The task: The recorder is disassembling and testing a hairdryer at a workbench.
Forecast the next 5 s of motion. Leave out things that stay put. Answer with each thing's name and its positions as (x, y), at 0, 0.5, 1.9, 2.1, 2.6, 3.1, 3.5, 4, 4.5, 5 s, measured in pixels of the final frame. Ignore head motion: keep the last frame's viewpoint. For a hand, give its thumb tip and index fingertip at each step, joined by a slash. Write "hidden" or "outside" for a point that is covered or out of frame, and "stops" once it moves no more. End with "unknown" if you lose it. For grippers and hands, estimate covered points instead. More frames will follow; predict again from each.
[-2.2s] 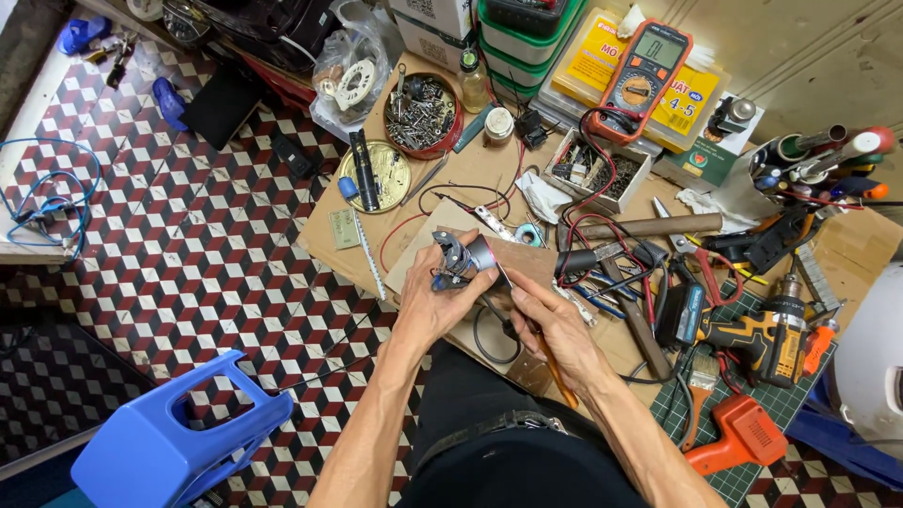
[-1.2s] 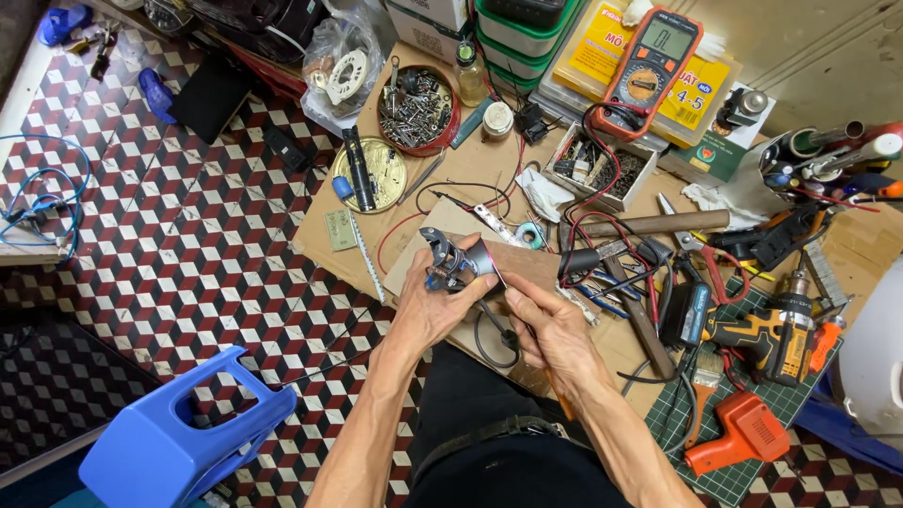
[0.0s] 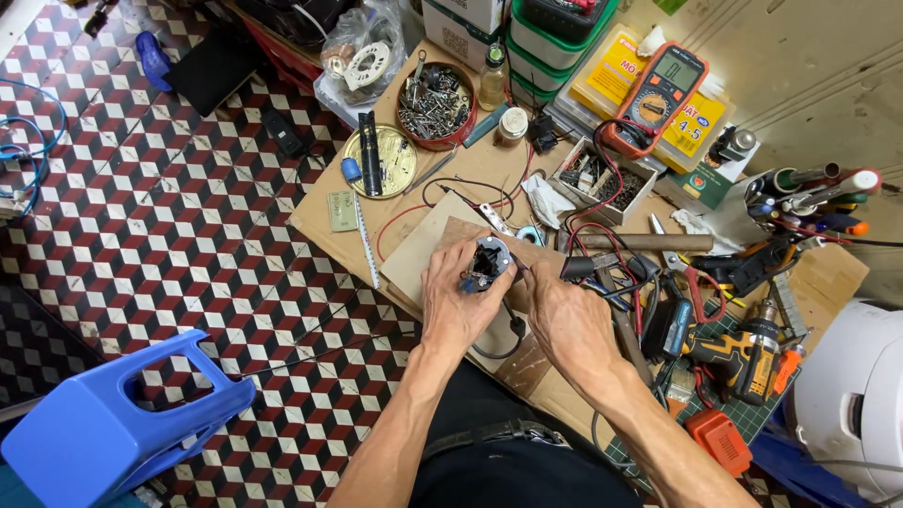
grey and magenta hairdryer: (485, 265) (488, 264) (478, 263) (479, 263) (492, 274) (480, 298) (499, 305) (507, 317) stops
orange-handled knife: hidden hidden hidden hidden hidden (600, 349) (608, 321) (588, 346) (542, 334) (577, 398)
left hand: (514, 275)/(487, 239) (510, 279)/(485, 235) (511, 274)/(487, 232) (512, 272)/(487, 233) (518, 270)/(494, 233) (511, 290)/(466, 247) (502, 332)/(474, 268) (514, 316)/(483, 229) (513, 322)/(483, 249) (513, 315)/(484, 249)
right hand: (528, 281)/(546, 291) (525, 289)/(524, 257) (530, 304)/(530, 273) (531, 306)/(539, 307) (538, 307)/(538, 276) (532, 311)/(535, 262) (542, 306)/(544, 270) (541, 327)/(546, 321) (532, 331)/(534, 355) (531, 330)/(532, 353)

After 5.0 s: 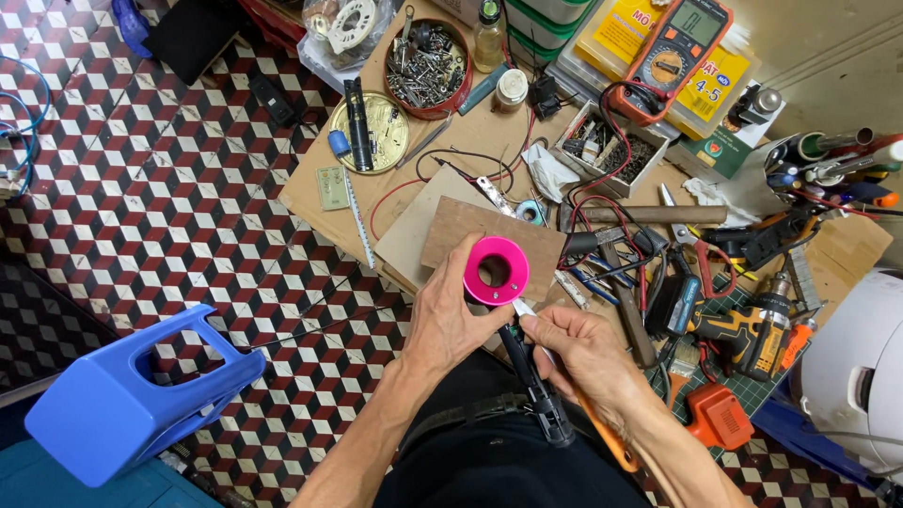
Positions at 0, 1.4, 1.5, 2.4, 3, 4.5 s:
grey and magenta hairdryer: (505, 306) (505, 297) (507, 300) (494, 290) (497, 280) (473, 238)
orange-handled knife: (576, 392) (579, 380) (552, 306) (527, 269) (659, 308) (533, 268)
left hand: (508, 304)/(476, 232) (509, 292)/(468, 223) (512, 292)/(473, 220) (503, 268)/(493, 210) (497, 257)/(495, 211) (502, 266)/(456, 196)
right hand: (528, 319)/(529, 343) (523, 315)/(525, 326) (535, 310)/(548, 299) (519, 275)/(521, 236) (533, 263)/(539, 258) (516, 273)/(532, 264)

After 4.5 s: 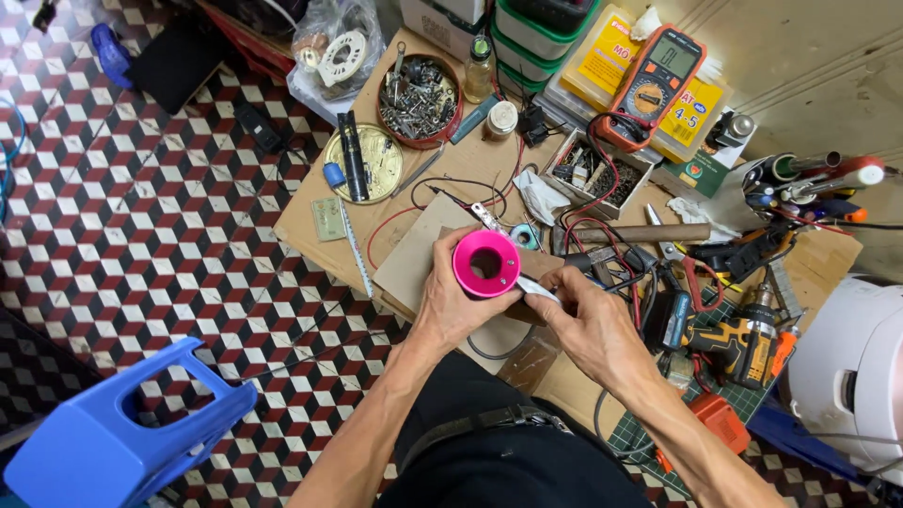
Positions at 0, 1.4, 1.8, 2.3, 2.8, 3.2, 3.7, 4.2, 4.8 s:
grey and magenta hairdryer: (488, 268) (528, 295) (528, 296) (527, 296) (536, 285) (535, 279) (535, 279) (533, 279) (532, 272)
orange-handled knife: (547, 294) (535, 296) (536, 300) (535, 303) (554, 368) (546, 375) stops
left hand: (518, 293)/(469, 228) (511, 323)/(509, 245) (512, 324)/(512, 249) (516, 322)/(509, 251) (516, 315)/(500, 246) (517, 311)/(499, 245) (515, 312)/(499, 245) (516, 310)/(496, 245) (518, 309)/(490, 241)
right hand: (533, 300)/(545, 289) (543, 302)/(528, 283) (539, 306)/(526, 282) (539, 315)/(528, 282) (541, 302)/(528, 321) (536, 295)/(522, 317) (534, 295)/(516, 312) (538, 291)/(519, 308) (533, 297)/(513, 313)

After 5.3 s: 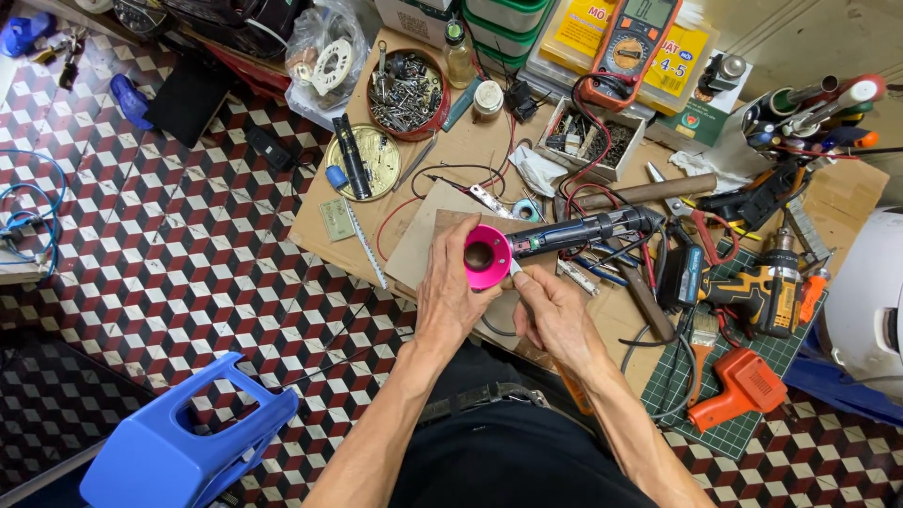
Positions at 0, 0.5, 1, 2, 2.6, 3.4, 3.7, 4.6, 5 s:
grey and magenta hairdryer: (518, 246) (514, 240) (515, 237) (512, 231) (492, 239) (481, 249) (480, 252) (472, 244) (469, 245)
orange-handled knife: (553, 353) (541, 348) (551, 354) (539, 350) (553, 357) (573, 368) (566, 365) stops
left hand: (504, 286)/(473, 217) (504, 273)/(465, 218) (492, 293)/(483, 212) (494, 289)/(479, 214) (491, 285)/(451, 235) (445, 278)/(445, 247) (447, 272)/(447, 246) (445, 266)/(448, 240) (443, 264)/(446, 242)
right hand: (521, 277)/(503, 290) (519, 270)/(506, 290) (520, 271)/(503, 288) (519, 272)/(506, 290) (500, 292)/(507, 295) (485, 305)/(498, 313) (483, 306)/(497, 316) (485, 303)/(493, 308) (483, 305)/(490, 306)

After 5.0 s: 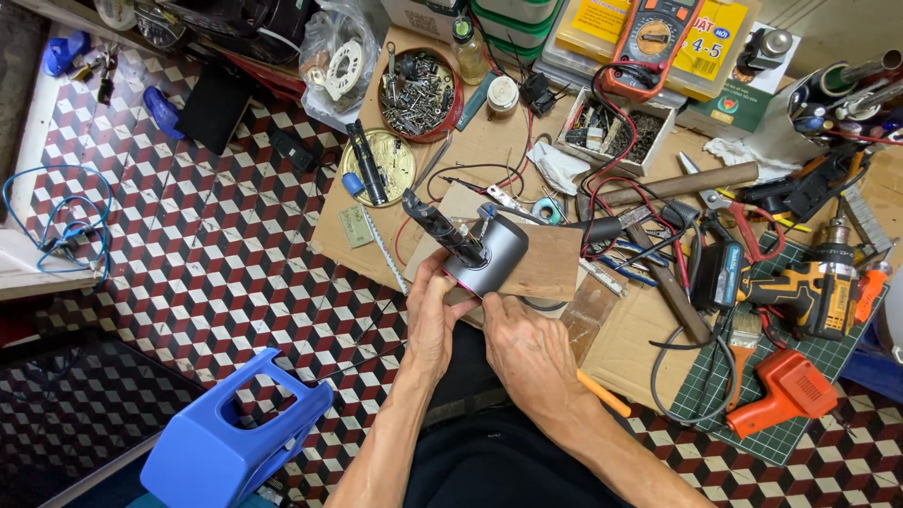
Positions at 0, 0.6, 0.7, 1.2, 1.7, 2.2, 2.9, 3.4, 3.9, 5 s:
grey and magenta hairdryer: (477, 251) (482, 250) (485, 251) (489, 266) (489, 279) (501, 268) (496, 263) (492, 260) (495, 254) (498, 254)
orange-handled knife: (578, 374) (607, 373) (604, 357) (588, 325) (603, 339) (597, 312) hidden hidden hidden hidden
left hand: (449, 273)/(454, 248) (452, 273)/(453, 247) (454, 271)/(456, 248) (456, 283)/(486, 265) (455, 286)/(500, 267) (480, 256)/(524, 237) (477, 252)/(521, 233) (472, 248)/(522, 235) (475, 245)/(517, 252) (479, 248)/(518, 254)
right hand: (491, 315)/(498, 317) (498, 306)/(506, 297) (517, 295)/(521, 292) (560, 242)/(549, 239) (545, 300)/(553, 240) (527, 318)/(578, 258) (510, 320)/(542, 271) (500, 323)/(546, 259) (489, 334)/(537, 259) (495, 329)/(539, 256)

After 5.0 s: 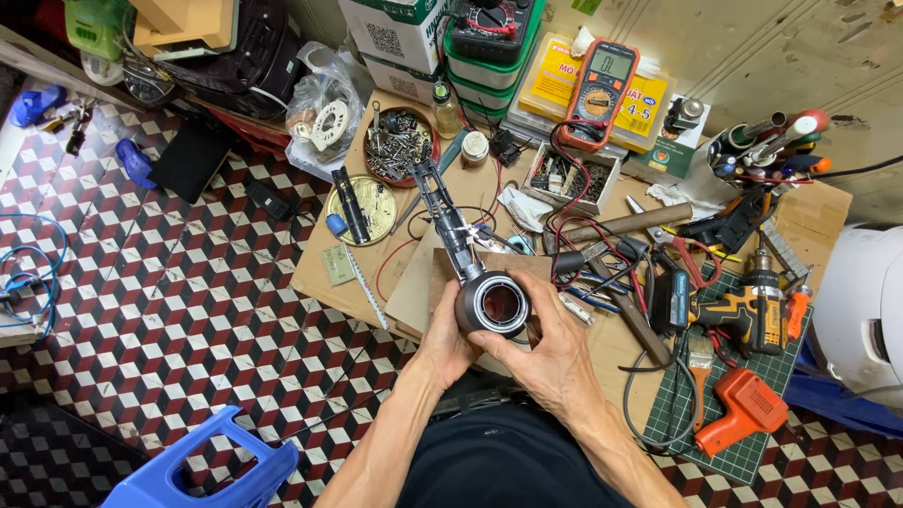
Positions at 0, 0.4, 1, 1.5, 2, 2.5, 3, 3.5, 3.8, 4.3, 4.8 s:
grey and magenta hairdryer: (476, 278) (472, 278) (468, 280) (469, 282) (471, 280) (479, 259) (470, 258) (475, 256) (479, 257) (478, 265) (493, 258)
orange-handled knife: hidden hidden hidden hidden hidden (592, 341) (589, 284) (613, 262) (609, 283) stops
left hand: (457, 277)/(493, 282) (454, 270)/(486, 277) (450, 268)/(480, 282) (456, 269)/(480, 283) (458, 269)/(479, 280) (432, 257)/(445, 267) (485, 292)/(469, 253) (497, 297)/(466, 248) (495, 297)/(465, 252) (494, 304)/(458, 259) (504, 317)/(484, 256)
right hand: (477, 339)/(513, 273) (470, 354)/(502, 272) (463, 356)/(488, 282) (462, 355)/(490, 280) (462, 354)/(490, 279) (470, 326)/(499, 263) (571, 286)/(574, 280) (589, 291)/(586, 286) (621, 312)/(641, 282) (554, 279)/(541, 242) (566, 287)/(548, 253)

